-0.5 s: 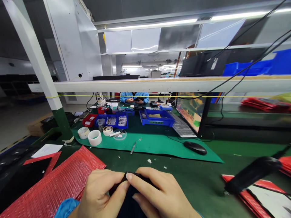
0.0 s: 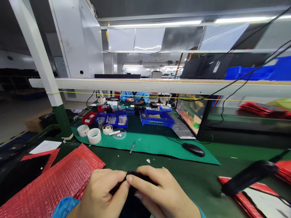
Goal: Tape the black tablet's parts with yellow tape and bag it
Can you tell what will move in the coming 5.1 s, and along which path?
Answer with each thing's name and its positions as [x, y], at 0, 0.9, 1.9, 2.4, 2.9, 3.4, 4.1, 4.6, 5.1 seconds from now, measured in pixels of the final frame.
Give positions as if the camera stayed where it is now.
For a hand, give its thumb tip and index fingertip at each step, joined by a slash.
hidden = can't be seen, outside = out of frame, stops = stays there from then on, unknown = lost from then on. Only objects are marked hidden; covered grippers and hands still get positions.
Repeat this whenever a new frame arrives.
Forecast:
black tablet with yellow tape: [133, 199] [133, 198] [133, 191] [130, 192] [126, 193] [125, 197] [123, 202] [128, 197] [128, 190]
left hand: [124, 178]/[127, 190] [126, 177]/[131, 185] [130, 168]/[130, 175] [128, 172]/[131, 183] [127, 170]/[127, 181] [127, 174]/[119, 185] [133, 179]/[118, 186] [137, 172]/[125, 180] [134, 168]/[129, 170]
right hand: [143, 188]/[128, 178] [144, 185]/[132, 175] [138, 173]/[132, 173] [134, 177]/[133, 177] [132, 178]/[134, 179] [131, 183]/[133, 184] [128, 190]/[132, 191] [133, 178]/[135, 180] [134, 171]/[137, 175]

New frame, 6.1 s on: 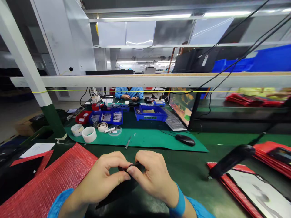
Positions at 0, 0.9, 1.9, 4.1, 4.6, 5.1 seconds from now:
black tablet with yellow tape: [121, 187] [131, 180] [131, 184] [127, 171] [127, 170] [132, 176]
left hand: [130, 174]/[134, 174] [128, 169]/[135, 174] [130, 175]/[137, 182] [123, 154]/[121, 162] [122, 155]/[121, 162] [126, 157]/[129, 161]
right hand: [128, 166]/[139, 172] [139, 164]/[128, 166] [130, 167]/[137, 178] unknown

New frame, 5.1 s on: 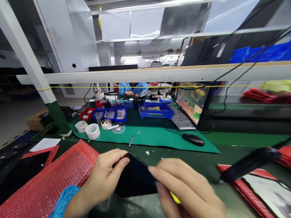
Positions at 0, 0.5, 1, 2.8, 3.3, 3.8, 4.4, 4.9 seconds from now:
black tablet with yellow tape: [134, 177] [127, 196] [124, 199] [109, 196] outside hidden outside outside
red bubble bag: [52, 180] [52, 180] [52, 180] [52, 180] [52, 180] [52, 180] [53, 188] [59, 186]
left hand: [127, 157]/[131, 162] [129, 163]/[135, 167] [132, 174]/[138, 175] [109, 182]/[99, 153] outside unknown

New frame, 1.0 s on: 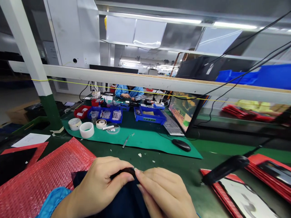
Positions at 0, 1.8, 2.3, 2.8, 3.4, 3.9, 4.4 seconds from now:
black tablet with yellow tape: [125, 197] [111, 193] outside hidden outside outside outside
red bubble bag: [45, 176] [45, 176] [45, 176] [45, 176] [40, 187] [46, 185] [32, 212]
left hand: [131, 173]/[137, 174] [112, 180]/[105, 151] outside unknown
right hand: [146, 183]/[136, 173] [140, 195]/[122, 185] unknown

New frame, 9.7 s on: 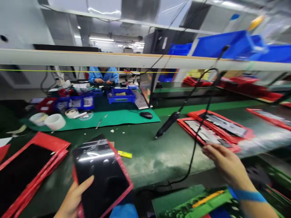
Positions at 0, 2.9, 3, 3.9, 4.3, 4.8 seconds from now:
black tablet with yellow tape: [100, 174] [182, 154] stops
red bubble bag: [119, 173] [186, 169] stops
black electric screwdriver: [168, 124] [168, 124] [168, 124] [125, 119] [138, 118] [137, 129]

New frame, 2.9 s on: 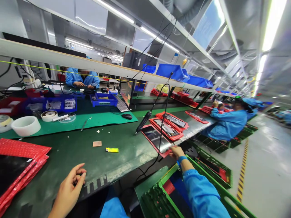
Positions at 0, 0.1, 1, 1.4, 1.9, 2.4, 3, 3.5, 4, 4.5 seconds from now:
black electric screwdriver: [144, 122] [144, 122] [114, 118] [124, 117] [124, 126] stops
glossy black screen panel: [10, 171] [10, 171] [10, 171] [10, 171] [10, 171] [10, 171] outside outside outside outside
left hand: [84, 174]/[83, 166] [85, 174]/[83, 166] [85, 171]/[84, 166] [84, 171]/[85, 166] [85, 171]/[86, 167] [84, 172]/[86, 166] outside outside outside outside

